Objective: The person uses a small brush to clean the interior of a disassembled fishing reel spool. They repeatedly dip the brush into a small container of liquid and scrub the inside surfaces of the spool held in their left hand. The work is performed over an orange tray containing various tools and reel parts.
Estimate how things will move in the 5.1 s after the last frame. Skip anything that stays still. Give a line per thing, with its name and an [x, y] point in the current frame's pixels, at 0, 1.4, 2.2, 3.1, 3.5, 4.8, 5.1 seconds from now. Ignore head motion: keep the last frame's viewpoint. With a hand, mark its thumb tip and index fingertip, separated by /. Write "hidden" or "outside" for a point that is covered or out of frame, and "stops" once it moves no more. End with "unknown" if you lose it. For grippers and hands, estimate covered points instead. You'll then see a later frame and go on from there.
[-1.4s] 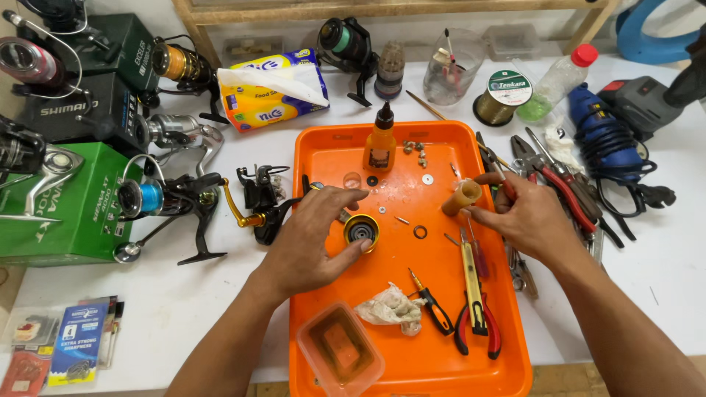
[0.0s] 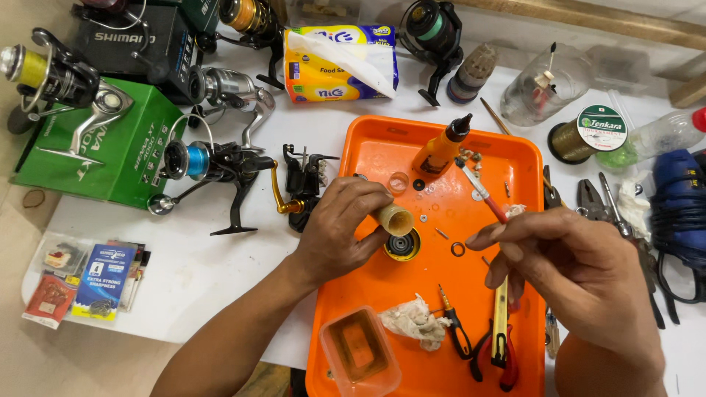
red-handled small brush: [492, 205] [588, 261] [517, 281] [551, 213] [524, 238] [475, 268] [487, 265]
small beige cylindrical container: [393, 218] [409, 245] [411, 233] [404, 225] [390, 228] [406, 253] [405, 252]
black and gold reel spool: [402, 244] [402, 244] [402, 244] [402, 244] [402, 244] [422, 237] [422, 237]
left hand: [393, 220]/[389, 201] [412, 248]/[409, 223] [406, 230]/[407, 213] [394, 229]/[401, 207] [389, 247]/[396, 229] [412, 271]/[419, 236] [411, 273]/[419, 235]
right hand: [511, 246]/[502, 240] [569, 254]/[555, 244] [461, 262]/[464, 254] [541, 199]/[525, 220] [480, 241]/[476, 242] [444, 263]/[437, 253] [458, 261]/[454, 251]

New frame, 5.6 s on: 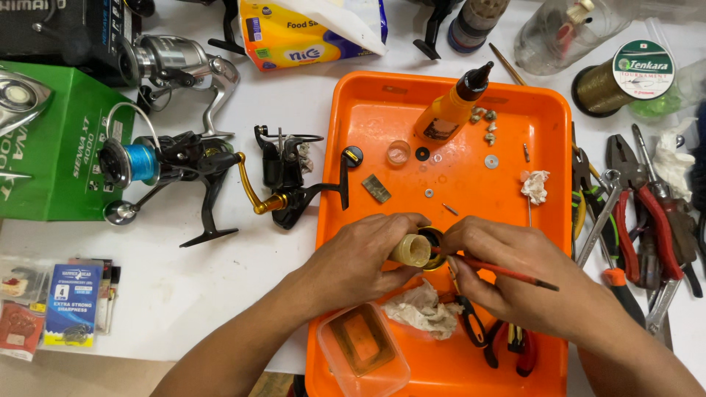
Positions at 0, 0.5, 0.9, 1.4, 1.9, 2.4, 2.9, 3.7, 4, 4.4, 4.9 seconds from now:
red-handled small brush: [493, 268] [494, 268] [495, 265] [486, 260] [487, 249] [478, 257] [481, 250] [484, 259] [580, 295] [531, 305] [576, 239]
left hand: [419, 270]/[425, 228] [419, 271]/[424, 229] [420, 273]/[425, 227] [421, 271]/[425, 227] [421, 271]/[425, 228] [423, 268]/[426, 228] [420, 273]/[424, 229] [421, 273]/[425, 228] [413, 270]/[411, 240] [412, 275]/[410, 241] [393, 266]/[404, 238]
right hand: [453, 262]/[446, 253] [452, 264]/[447, 255] [457, 261]/[449, 254] [441, 261]/[446, 254] [441, 257]/[448, 250] [438, 258]/[441, 250] [440, 251]/[447, 245] [441, 260]/[443, 254] [544, 289]/[519, 272] [473, 292]/[461, 272] [526, 232]/[508, 231]

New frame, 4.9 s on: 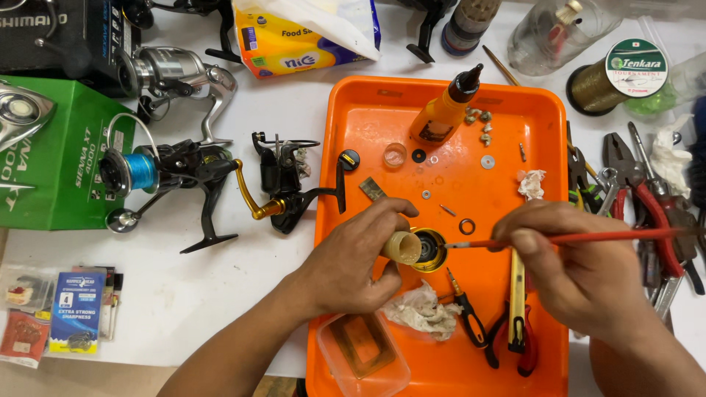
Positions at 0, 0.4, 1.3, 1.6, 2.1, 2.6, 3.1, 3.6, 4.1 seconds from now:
red-handled small brush: [568, 238] [495, 234] [483, 259] [514, 250] [507, 255] [499, 262] [493, 271] [491, 260] [490, 262]
left hand: [390, 268]/[400, 240] [414, 278]/[418, 232] stops
right hand: [519, 232]/[503, 232] [455, 240]/[450, 238] [440, 259]/[439, 252] [472, 251]/[467, 236] [475, 260]/[462, 243] [460, 263]/[452, 252] [457, 272]/[441, 260] [454, 265]/[441, 252] [451, 269]/[440, 256]

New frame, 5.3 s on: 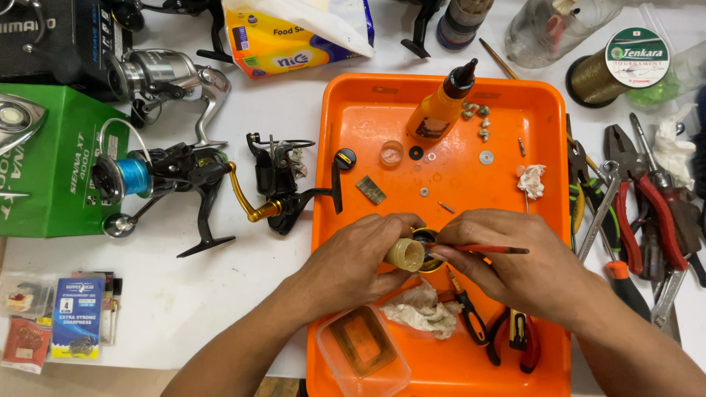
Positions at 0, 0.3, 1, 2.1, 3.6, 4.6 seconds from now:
red-handled small brush: [477, 248] [477, 253] [496, 249] [496, 231] [502, 238] [489, 233]
right hand: [439, 256]/[442, 245] [436, 258]/[441, 252] [454, 256]/[451, 248] [464, 239]/[452, 235] [467, 247]/[455, 241] [450, 245]/[444, 240]

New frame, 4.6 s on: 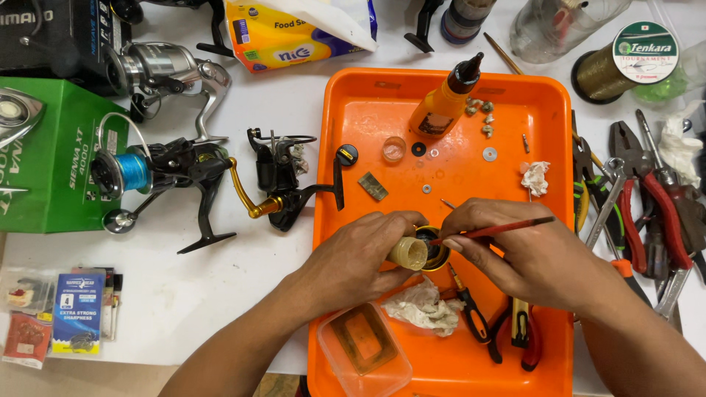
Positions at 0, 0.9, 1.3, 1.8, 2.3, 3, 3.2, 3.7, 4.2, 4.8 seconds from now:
red-handled small brush: [492, 230] [493, 244] [489, 249] [491, 246] [533, 230] [491, 246] [489, 251] [486, 270] [514, 253] [546, 250]
right hand: [453, 243]/[447, 237] [451, 254]/[444, 245] [446, 257]/[444, 249] [448, 256]/[445, 245] [484, 237]/[476, 232] [452, 250]/[449, 239] [450, 253]/[455, 245] [448, 269]/[441, 257] [472, 258]/[462, 243] [495, 255]/[492, 245]

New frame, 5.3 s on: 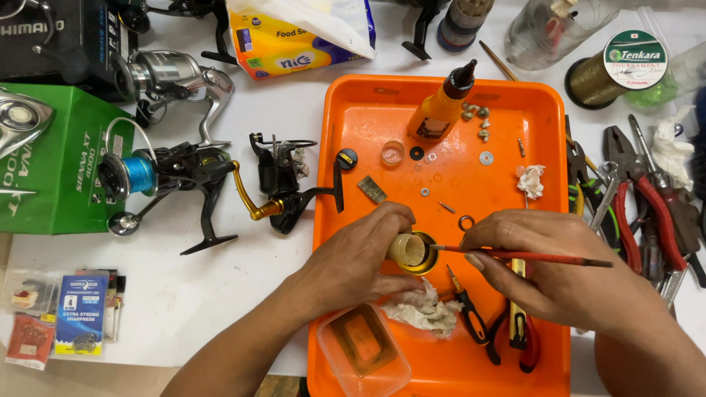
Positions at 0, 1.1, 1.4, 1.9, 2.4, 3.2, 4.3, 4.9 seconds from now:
red-handled small brush: [518, 255] [489, 267] [489, 269] [490, 258] [482, 268] [484, 263] [558, 293] [545, 310]
left hand: [424, 288]/[409, 232] [417, 282]/[415, 235] [416, 281]/[415, 236] [417, 283]/[415, 235] [415, 280]/[416, 233] [415, 281]/[415, 236] [410, 276]/[404, 236] [399, 267]/[403, 235]
right hand: [475, 261]/[466, 247] [446, 267]/[435, 256] [444, 272]/[432, 261] [446, 266]/[436, 254] [437, 269]/[428, 259] [441, 268]/[435, 261] [498, 289]/[488, 271] [471, 301]/[469, 277]

